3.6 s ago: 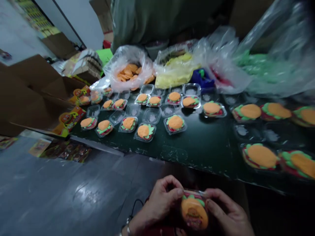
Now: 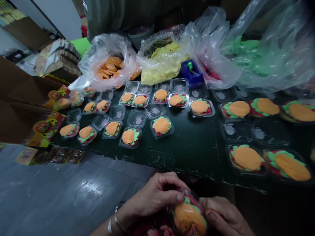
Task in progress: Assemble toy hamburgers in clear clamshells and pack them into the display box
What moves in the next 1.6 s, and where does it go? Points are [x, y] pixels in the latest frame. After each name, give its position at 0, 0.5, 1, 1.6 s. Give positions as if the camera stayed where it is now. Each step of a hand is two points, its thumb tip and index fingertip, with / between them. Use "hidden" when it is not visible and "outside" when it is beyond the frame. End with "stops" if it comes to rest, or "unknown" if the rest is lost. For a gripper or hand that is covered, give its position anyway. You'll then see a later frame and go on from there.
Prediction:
toy hamburger in clear clamshell with printed lid: [190, 216] [189, 228] [178, 179] [187, 152]
left hand: [189, 201]/[192, 195] [186, 208]/[185, 212] [169, 161]/[167, 162] [176, 158]/[173, 137]
right hand: [206, 211]/[210, 229] [203, 224]/outside [192, 167]/[198, 181] [200, 138]/[196, 148]

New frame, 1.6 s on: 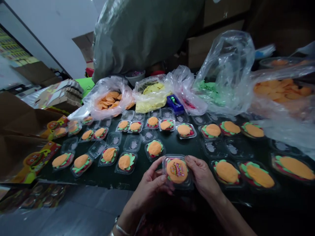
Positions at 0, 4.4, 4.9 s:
right hand: [185, 157]/[185, 168] [174, 102]/[176, 103] [176, 107]/[176, 108]

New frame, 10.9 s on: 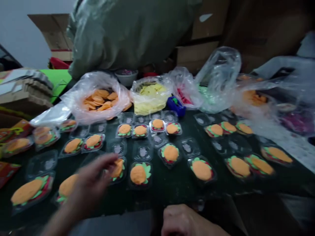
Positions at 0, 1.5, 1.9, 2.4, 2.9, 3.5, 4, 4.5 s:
toy hamburger in clear clamshell with printed lid: [202, 170] [212, 174] [208, 172] [213, 174] [210, 175] [213, 179] [218, 184] [233, 190]
left hand: [112, 168]/[118, 160] [207, 144]/[208, 143] [208, 144]/[209, 143] [205, 146]/[207, 145] [202, 147]/[204, 146] [202, 151]/[205, 148] [202, 154]/[205, 152] [229, 178]/[228, 167]
right hand: outside [204, 175]/[199, 168] [202, 176]/[197, 170] [217, 180]/[213, 170] [202, 187]/[201, 163] [209, 182]/[204, 170] [214, 190]/[213, 176] [217, 191]/[222, 174]

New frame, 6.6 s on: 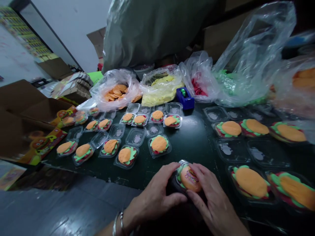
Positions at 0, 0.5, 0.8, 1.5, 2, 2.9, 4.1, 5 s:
toy hamburger in clear clamshell with printed lid: [189, 178] [189, 181] [190, 182] [189, 183] [187, 181] [191, 187] outside outside
left hand: [186, 198]/[181, 165] [179, 190]/[174, 167] [181, 191]/[180, 170] [177, 188]/[181, 177] [171, 177]/[181, 169] [194, 173]/[190, 172] outside outside
right hand: [191, 190]/[191, 167] [194, 185]/[197, 163] [198, 183]/[198, 164] [190, 195]/[191, 173] [190, 195]/[187, 173] [193, 197]/[188, 186] outside unknown

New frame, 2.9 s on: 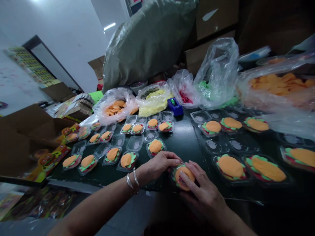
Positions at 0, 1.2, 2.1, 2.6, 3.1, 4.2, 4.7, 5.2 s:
toy hamburger in clear clamshell with printed lid: [184, 177] outside outside outside outside [161, 219] [170, 233] outside
left hand: [184, 163]/[182, 164] [167, 235]/outside [172, 223]/[177, 232] [156, 221]/[160, 224] [155, 224]/[158, 226] [150, 203]/[152, 203] [154, 222]/[159, 222] outside
right hand: [188, 187]/[181, 176] outside unknown

